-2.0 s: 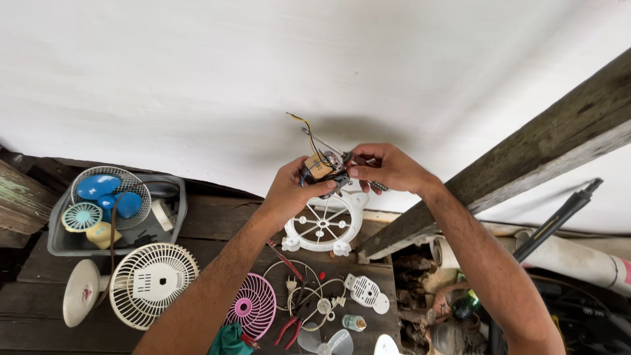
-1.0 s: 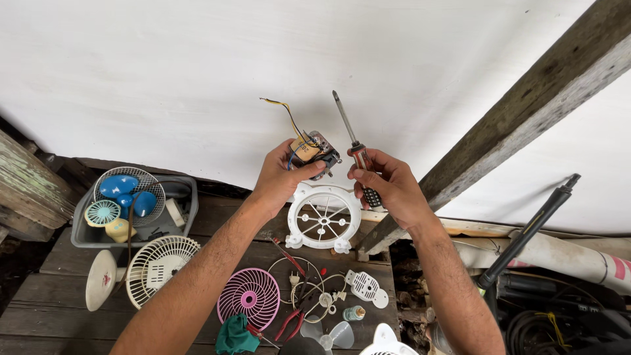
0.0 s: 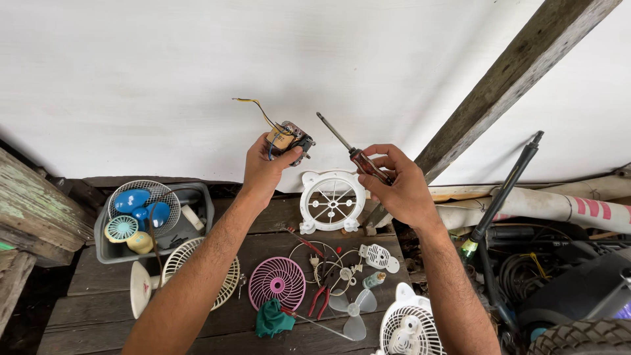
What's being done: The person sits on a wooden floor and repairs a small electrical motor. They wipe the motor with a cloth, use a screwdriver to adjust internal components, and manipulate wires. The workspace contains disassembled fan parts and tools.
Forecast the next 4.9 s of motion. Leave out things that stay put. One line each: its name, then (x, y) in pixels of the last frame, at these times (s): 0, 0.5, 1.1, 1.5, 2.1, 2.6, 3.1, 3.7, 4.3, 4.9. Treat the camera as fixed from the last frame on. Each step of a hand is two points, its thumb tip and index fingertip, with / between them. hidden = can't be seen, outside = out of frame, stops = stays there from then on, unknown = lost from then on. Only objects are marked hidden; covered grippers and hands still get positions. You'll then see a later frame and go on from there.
small electric motor with tan coil and wires: (288, 139) (253, 153) (222, 160) (216, 157) (204, 161) (210, 167) (206, 162) (192, 158) (147, 156) (97, 160)
screwdriver with stars-and-stripes handle: (354, 153) (332, 165) (306, 197) (298, 199) (288, 191) (267, 197) (268, 178) (256, 179) (238, 172) (236, 158)
left hand: (298, 151)/(291, 138) (270, 158)/(257, 150) (242, 164)/(223, 156) (236, 162)/(217, 155) (225, 166)/(206, 157) (229, 171)/(216, 164) (226, 166)/(213, 161) (214, 162)/(196, 156) (175, 155)/(146, 147) (134, 154)/(76, 146)
right hand: (362, 179)/(364, 156) (346, 198)/(353, 168) (330, 221)/(331, 196) (323, 222)/(323, 197) (313, 213)/(317, 190) (295, 215)/(297, 187) (288, 194)/(308, 165) (277, 189)/(293, 165) (274, 195)/(289, 164) (281, 182)/(304, 156)

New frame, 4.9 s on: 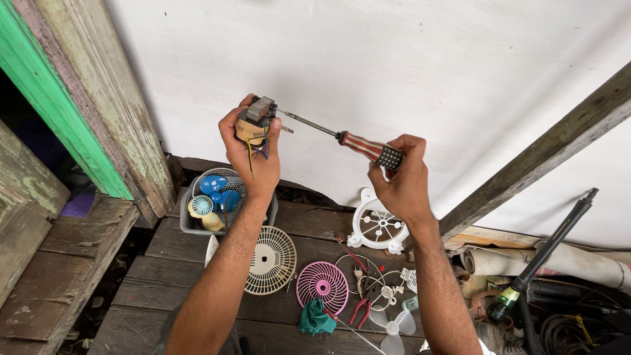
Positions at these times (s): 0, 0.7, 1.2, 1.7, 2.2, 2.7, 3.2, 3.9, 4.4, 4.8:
left hand: (278, 122)/(247, 109) (279, 118)/(248, 105) (271, 118)/(244, 110) (279, 125)/(256, 122) (285, 126)/(258, 116) stops
right hand: (371, 162)/(396, 143) (376, 152)/(396, 135) (365, 161)/(384, 139) (356, 163)/(377, 142) (377, 148)/(381, 149) (371, 159)/(383, 140) (378, 147)/(390, 135) (366, 163)/(370, 146) (364, 153)/(385, 136) (367, 163)/(385, 143)

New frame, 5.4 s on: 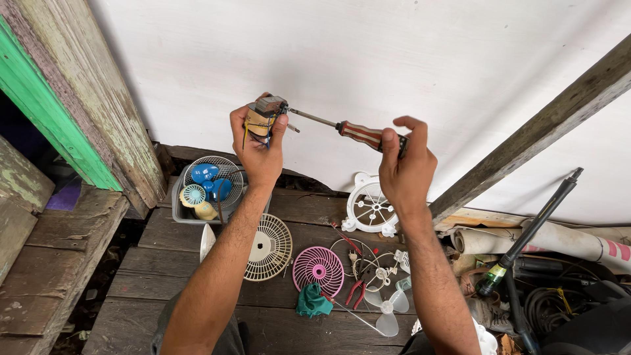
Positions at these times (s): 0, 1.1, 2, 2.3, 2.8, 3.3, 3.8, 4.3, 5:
small electric motor with tan coil and wires: (264, 116) (251, 110) (252, 120) (276, 130) (251, 117) (241, 116) (243, 117) (237, 117) (245, 121)
screwdriver with stars-and-stripes handle: (343, 128) (329, 131) (328, 136) (337, 148) (331, 133) (323, 137) (316, 138) (317, 131) (319, 139)
left hand: (283, 118)/(260, 109) (272, 112)/(245, 102) (258, 124)/(240, 108) (287, 131)/(268, 120) (272, 116)/(244, 105) (263, 114)/(234, 106) (262, 115)/(236, 106) (258, 115)/(230, 105) (266, 120)/(238, 107)
right hand: (380, 132)/(396, 124) (357, 161)/(377, 142) (376, 138)/(356, 147) (370, 143)/(356, 162) (351, 158)/(367, 134) (356, 148)/(353, 143) (341, 165)/(356, 145) (338, 154)/(350, 132) (341, 164)/(344, 139)

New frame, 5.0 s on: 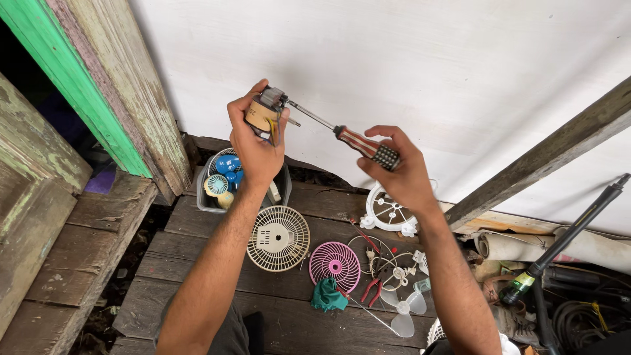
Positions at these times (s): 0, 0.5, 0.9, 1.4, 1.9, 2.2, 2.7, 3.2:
small electric motor with tan coil and wires: (265, 111) (278, 125) (274, 114) (285, 116) (286, 118) (285, 118) (277, 108) (276, 113)
screwdriver with stars-and-stripes handle: (340, 132) (329, 148) (347, 137) (355, 144) (345, 146) (351, 149) (347, 141) (354, 137)
left hand: (287, 111)/(259, 97) (294, 131)/(275, 124) (296, 114)/(269, 104) (305, 119)/(280, 104) (302, 124)/(282, 114) (304, 123)/(280, 111) (298, 109)/(271, 98) (298, 116)/(270, 105)
right hand: (362, 159)/(366, 133) (342, 163)/(338, 147) (367, 150)/(366, 138) (376, 164)/(370, 145) (364, 161)/(356, 144) (363, 165)/(364, 143) (360, 172)/(373, 140) (368, 157)/(376, 139)

